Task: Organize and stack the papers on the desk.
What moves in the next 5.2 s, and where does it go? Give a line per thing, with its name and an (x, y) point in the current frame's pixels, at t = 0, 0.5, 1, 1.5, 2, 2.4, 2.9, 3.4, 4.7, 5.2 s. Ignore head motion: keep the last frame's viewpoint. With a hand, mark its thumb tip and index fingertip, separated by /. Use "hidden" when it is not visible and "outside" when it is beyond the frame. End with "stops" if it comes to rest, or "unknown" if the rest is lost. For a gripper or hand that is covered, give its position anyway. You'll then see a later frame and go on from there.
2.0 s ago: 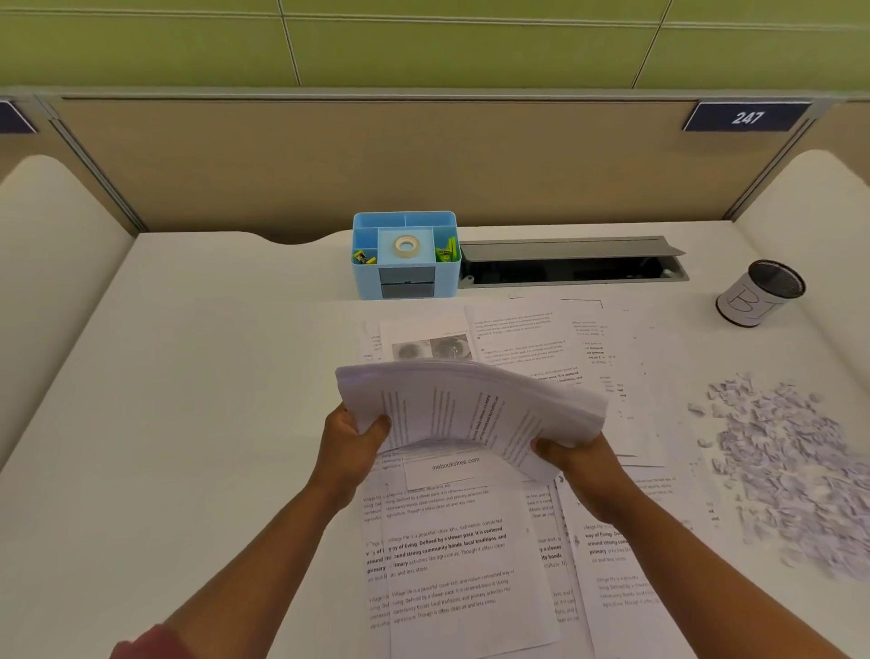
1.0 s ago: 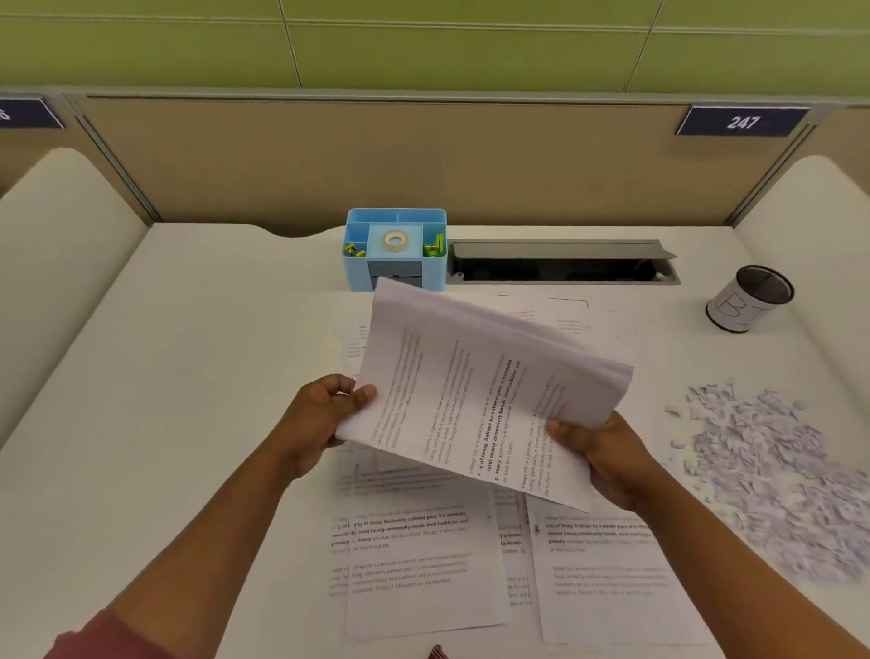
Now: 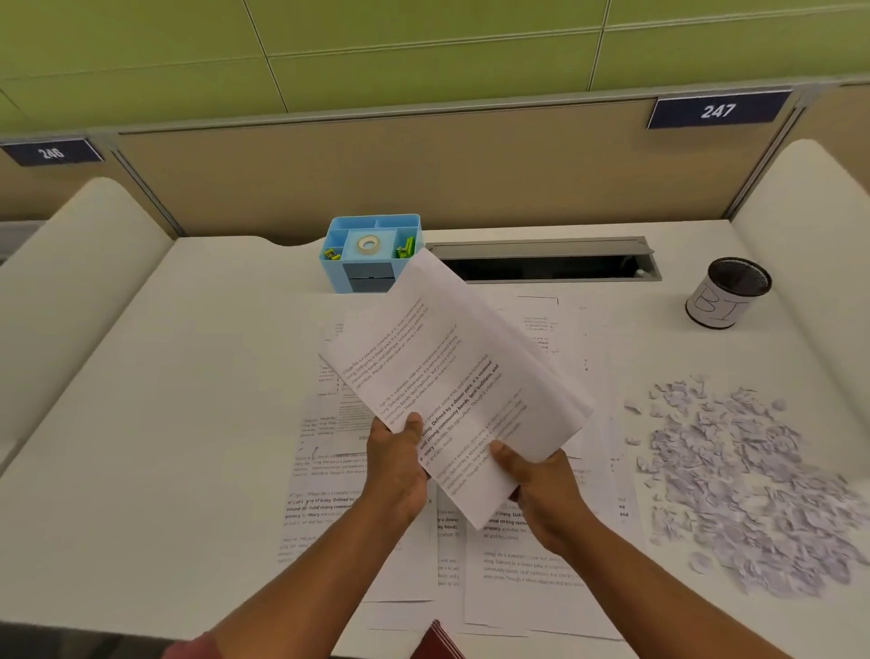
stack of printed papers: (455, 380) (456, 421) (473, 417) (483, 404) (472, 383) (462, 365) stops
sheets with eye photos: (360, 350) (360, 350) (360, 350) (360, 350) (360, 350) (371, 357) (376, 352) (385, 350) (379, 349) (365, 339)
left hand: (421, 419)/(413, 398) (406, 427)/(406, 401) (421, 456)/(421, 442) (407, 501)/(400, 490) (363, 462)/(347, 437) (357, 415)/(329, 397) (356, 380)/(333, 376) (364, 372)/(348, 366) (358, 356)/(345, 367) (337, 336)/(332, 325)
right hand: (493, 448)/(501, 422) (506, 440)/(495, 418) (510, 436)/(507, 422) (516, 430)/(515, 414) (503, 408)/(504, 393) (491, 388)/(493, 372) (491, 381)/(490, 367) stops

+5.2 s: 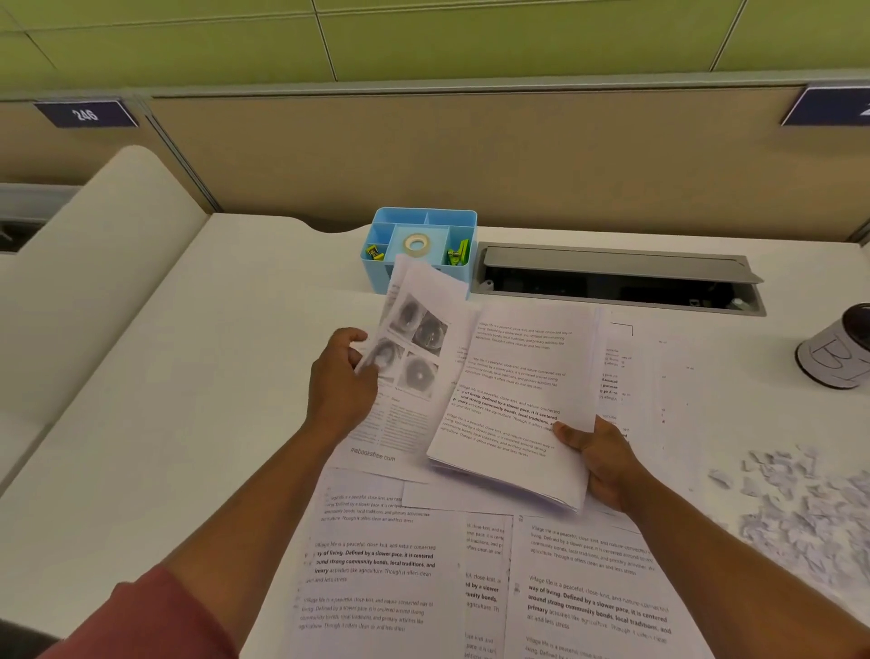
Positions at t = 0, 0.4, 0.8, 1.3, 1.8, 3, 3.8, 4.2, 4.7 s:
stack of printed papers: (522, 399) (521, 401) (521, 404) (564, 417) (512, 453) (521, 491) (504, 489) (506, 490) (470, 443)
sheets with eye photos: (408, 374) (400, 335) (399, 293) (424, 375) (466, 447) (464, 504) (472, 484) (482, 489) (457, 447)
left hand: (375, 362)/(370, 348) (351, 315)/(353, 323) (357, 293)/(350, 289) (388, 368)/(379, 350) (418, 434)/(423, 409) (405, 433)/(406, 416) (434, 447)/(412, 422) (447, 474)/(444, 455) (438, 443)/(438, 422)
right hand: (553, 429)/(552, 413) (553, 430)/(553, 413) (552, 428)/(553, 413) (552, 445)/(549, 418) (573, 452)/(555, 437) (599, 473)/(565, 464) (583, 482)/(559, 468) (563, 515)/(554, 476) (612, 521)/(553, 467)

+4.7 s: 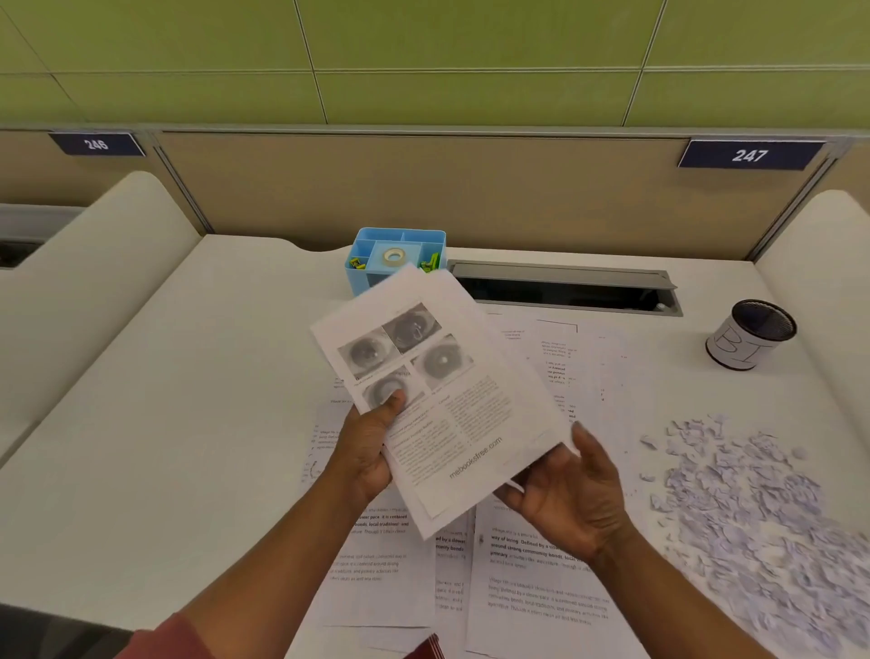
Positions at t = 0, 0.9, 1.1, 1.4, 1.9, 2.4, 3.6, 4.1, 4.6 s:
stack of printed papers: (438, 394) (475, 393) (471, 428) (470, 430) (466, 437) (465, 428) (460, 439) (482, 418) (472, 403)
sheets with eye photos: (427, 394) (462, 401) (464, 433) (463, 435) (462, 440) (461, 432) (457, 444) (474, 425) (465, 406)
left hand: (412, 398)/(412, 389) (373, 406)/(364, 379) (384, 423)/(372, 394) (370, 426)/(377, 396) (341, 394)/(347, 383) (368, 437)/(377, 422) (377, 443)/(375, 419) (369, 431)/(360, 435) (414, 423)/(410, 410)
right hand: (542, 428)/(503, 410) (549, 429)/(549, 400) (546, 456)/(541, 423) (538, 462)/(533, 438) (535, 469)/(533, 434) (533, 454)/(533, 423) (523, 460)/(523, 440) (547, 441)/(542, 427) (523, 449)/(526, 429)

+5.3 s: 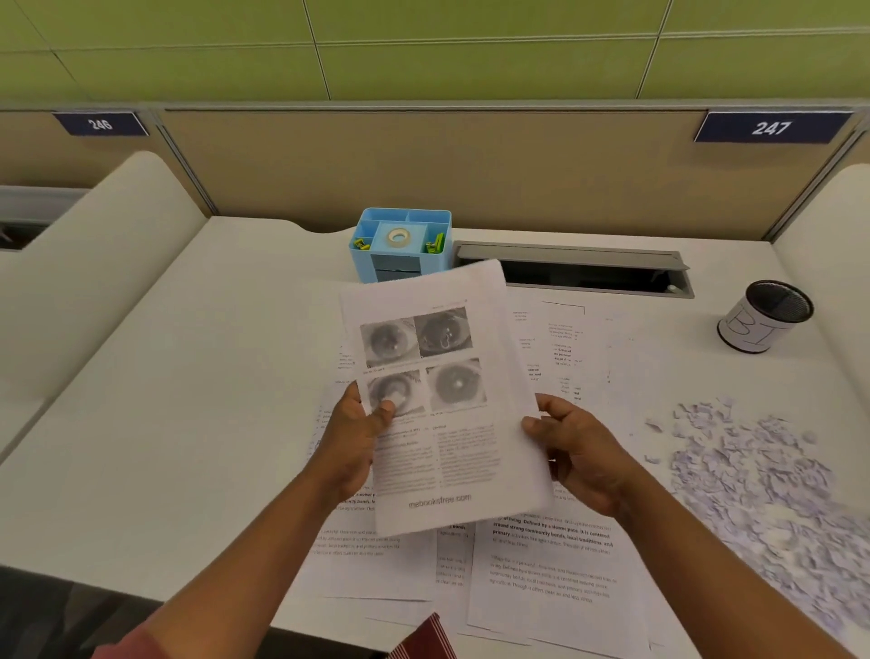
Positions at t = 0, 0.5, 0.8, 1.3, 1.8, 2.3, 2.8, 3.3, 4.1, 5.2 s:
stack of printed papers: (444, 398) (459, 434) (470, 425) (446, 399) (440, 403) (445, 403) (443, 403) (444, 404) (445, 399) (382, 407)
sheets with eye photos: (435, 401) (447, 437) (460, 426) (436, 399) (431, 405) (434, 405) (434, 404) (436, 406) (443, 393) hidden
printed text sheet: (364, 530) (364, 530) (364, 530) (364, 530) (347, 494) (346, 489) (305, 447) (256, 415) (332, 391) (359, 406)
left hand: (395, 403)/(392, 382) (408, 431)/(399, 419) (359, 452)/(341, 438) (345, 473)/(311, 450) (333, 453)/(315, 440) (329, 449)/(312, 437) (291, 402)/(293, 397) (266, 375)/(261, 368) (310, 346)/(320, 354) (342, 391)/(336, 382)
right hand: (524, 424)/(512, 405) (501, 452)/(496, 435) (508, 445)/(506, 429) (475, 423)/(476, 409) (465, 429)/(467, 417) (467, 428)/(470, 415) (468, 428)/(469, 413) (468, 429)/(470, 416) (440, 420)/(443, 406) (406, 419)/(401, 397)

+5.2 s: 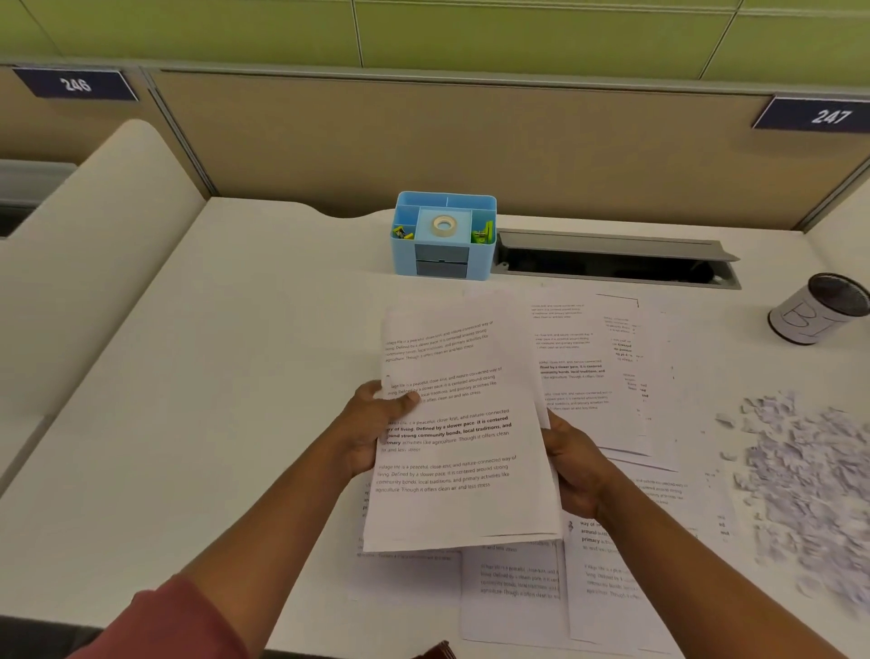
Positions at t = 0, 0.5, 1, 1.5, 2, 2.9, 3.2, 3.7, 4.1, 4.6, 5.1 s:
stack of printed papers: (469, 419) (448, 386) (464, 360) (473, 386) (464, 408) (463, 412) (464, 411) (465, 411) (496, 418) (563, 365) (548, 378)
printed text sheet: (455, 421) (442, 388) (457, 364) (471, 391) (461, 410) (460, 414) (461, 414) (463, 414) (491, 423) (554, 369) (542, 381)
left hand: (421, 401)/(398, 388) (403, 381)/(404, 366) (378, 368)/(374, 351) (393, 413)/(385, 382) (376, 402)/(371, 376) (371, 414)/(371, 383) (375, 416)/(377, 394) (386, 414)/(384, 394) (422, 408)/(418, 392) (508, 396)/(492, 381) (504, 413)/(488, 380)
right hand: (513, 435)/(496, 408) (547, 396)/(503, 393) (520, 424)/(524, 390) (548, 421)/(550, 395) (537, 438)/(539, 401) (538, 458)/(530, 416) (535, 456)/(525, 418) (527, 449)/(528, 417) (590, 441)/(583, 417) (614, 428)/(620, 400) (632, 427)/(623, 401)

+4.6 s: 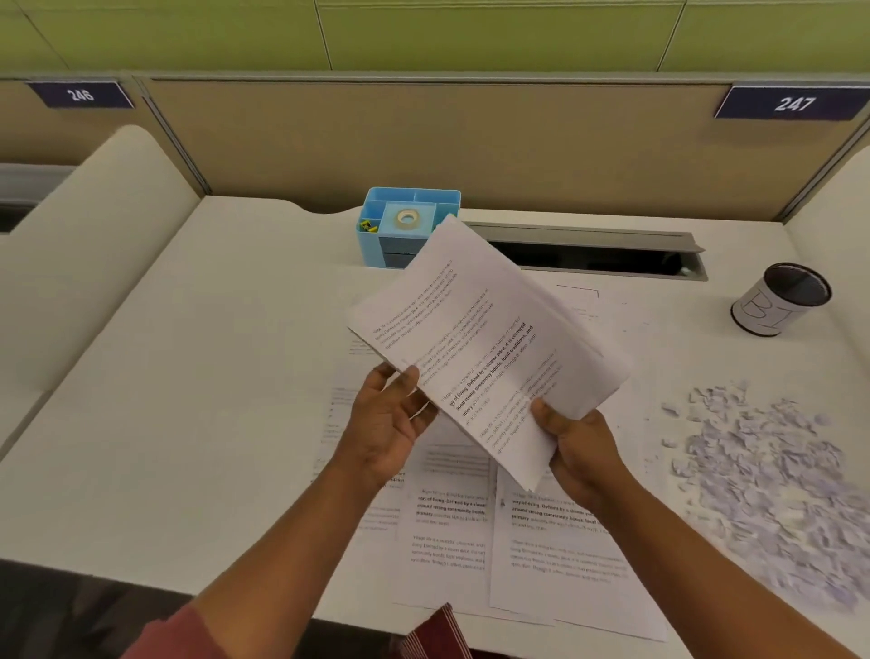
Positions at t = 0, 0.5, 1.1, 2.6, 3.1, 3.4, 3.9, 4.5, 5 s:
stack of printed papers: (483, 347) (470, 359) (480, 412) (475, 373) (470, 348) (471, 346) (473, 348) (474, 348) (467, 350)
printed text sheet: (476, 351) (463, 361) (476, 412) (472, 373) (468, 348) (469, 346) (469, 348) (471, 348) (463, 350)
printed text sheet: (360, 476) (360, 476) (360, 476) (350, 418) (351, 385) (357, 372) (359, 373) (333, 342) (289, 323)
left hand: (422, 373)/(416, 361) (429, 392)/(415, 360) (431, 425)/(423, 395) (335, 380)/(324, 381) (336, 338)/(328, 345) (348, 323)/(339, 329) (366, 333)/(359, 327) (318, 315)/(312, 320) (276, 301)/(278, 297)
right hand: (532, 407)/(541, 381) (544, 406)/(542, 382) (519, 431)/(513, 413) (503, 398)/(502, 384) (496, 372)/(497, 357) (495, 368)/(496, 356) (497, 370)/(497, 358) (497, 371)/(498, 359) (491, 374)/(492, 359)

